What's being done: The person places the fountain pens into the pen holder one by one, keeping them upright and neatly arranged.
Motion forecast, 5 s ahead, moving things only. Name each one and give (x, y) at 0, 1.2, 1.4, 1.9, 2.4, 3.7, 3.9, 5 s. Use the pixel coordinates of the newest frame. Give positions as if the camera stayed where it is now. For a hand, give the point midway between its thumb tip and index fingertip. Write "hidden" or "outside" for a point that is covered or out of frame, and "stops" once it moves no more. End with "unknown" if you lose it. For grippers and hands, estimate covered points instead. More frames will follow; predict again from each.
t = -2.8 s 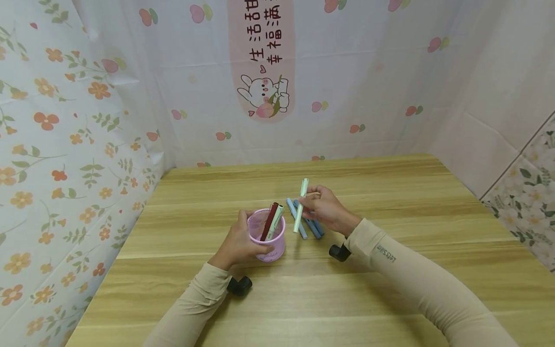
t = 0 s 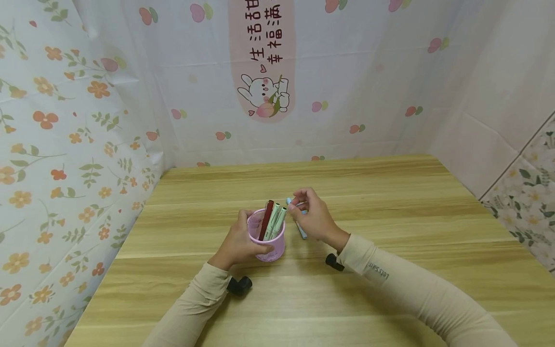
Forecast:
right hand: (294, 201) (308, 195) (309, 196) (313, 201) (313, 207) (316, 211) (316, 210) (313, 205)

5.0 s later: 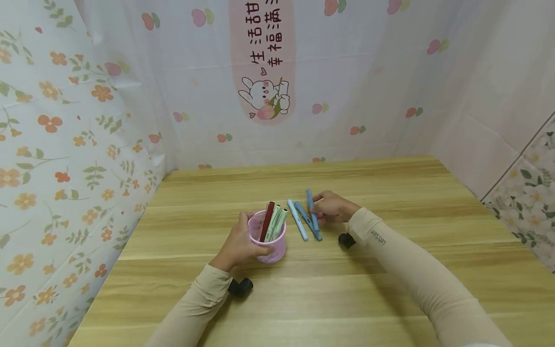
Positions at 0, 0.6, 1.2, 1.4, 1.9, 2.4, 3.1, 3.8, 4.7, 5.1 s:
dark blue fountain pen: (312, 210) (308, 208) (304, 206) (302, 206) (299, 203) (295, 204) (292, 199) (287, 193) (281, 195) (278, 197)
right hand: (314, 206) (309, 203) (304, 200) (303, 200) (300, 197) (296, 197) (294, 190) (291, 185) (285, 189) (282, 192)

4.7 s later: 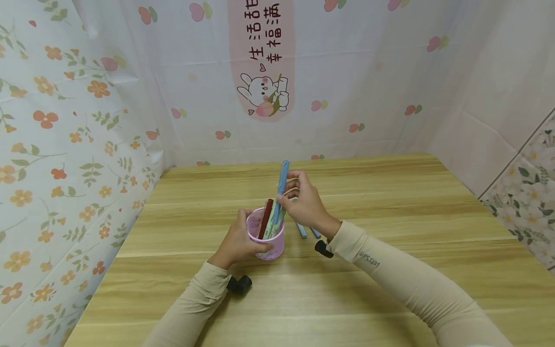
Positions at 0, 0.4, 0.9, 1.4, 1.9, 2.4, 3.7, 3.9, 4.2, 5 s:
dark blue fountain pen: (280, 193) (277, 194) (257, 219) stops
dark blue fountain pen: (316, 232) (316, 232) (316, 232) (316, 232) (316, 232) (316, 232) (310, 220) (310, 220) (310, 220) (312, 216)
right hand: (284, 187) (281, 189) (282, 190) (287, 187) (297, 186) (303, 191) (305, 213) (306, 214) (308, 215) (312, 210)

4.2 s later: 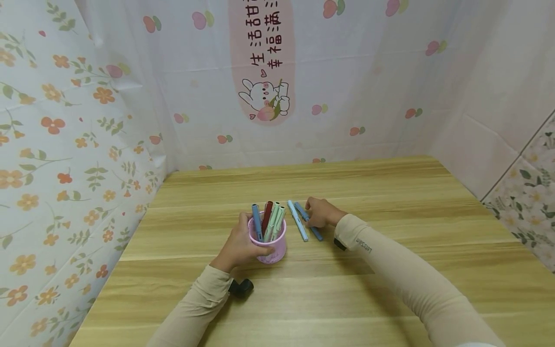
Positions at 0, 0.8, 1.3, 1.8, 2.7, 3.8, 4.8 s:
dark blue fountain pen: (310, 222) (311, 218) (310, 213) (307, 209) (303, 206) (296, 204) (288, 205)
right hand: (309, 217) (313, 213) (312, 208) (309, 204) (304, 202) (297, 198) (291, 199)

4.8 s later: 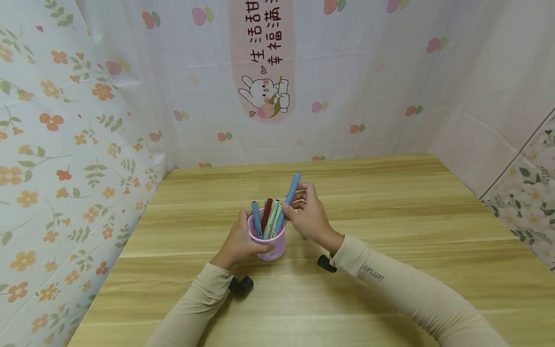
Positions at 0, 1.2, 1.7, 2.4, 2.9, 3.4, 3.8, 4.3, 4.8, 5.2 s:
dark blue fountain pen: (288, 202) (279, 219) stops
light blue fountain pen: (298, 219) (298, 219) (298, 219) (298, 219) (298, 218) (297, 218) (298, 218) (300, 211) (301, 207) (300, 203)
right hand: (291, 197) (291, 199) (296, 194) (301, 203) (299, 213) (300, 217) (301, 216) (302, 209) (302, 207) (301, 203)

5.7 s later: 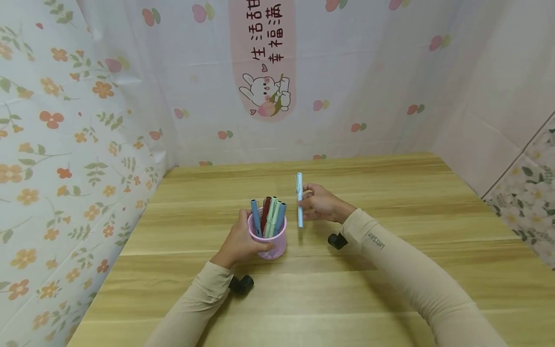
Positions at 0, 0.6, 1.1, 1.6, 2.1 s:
light blue fountain pen: (300, 200) (296, 197) (294, 197) (288, 202) (285, 205)
right hand: (300, 198) (296, 193) (296, 193) (290, 197) (285, 201)

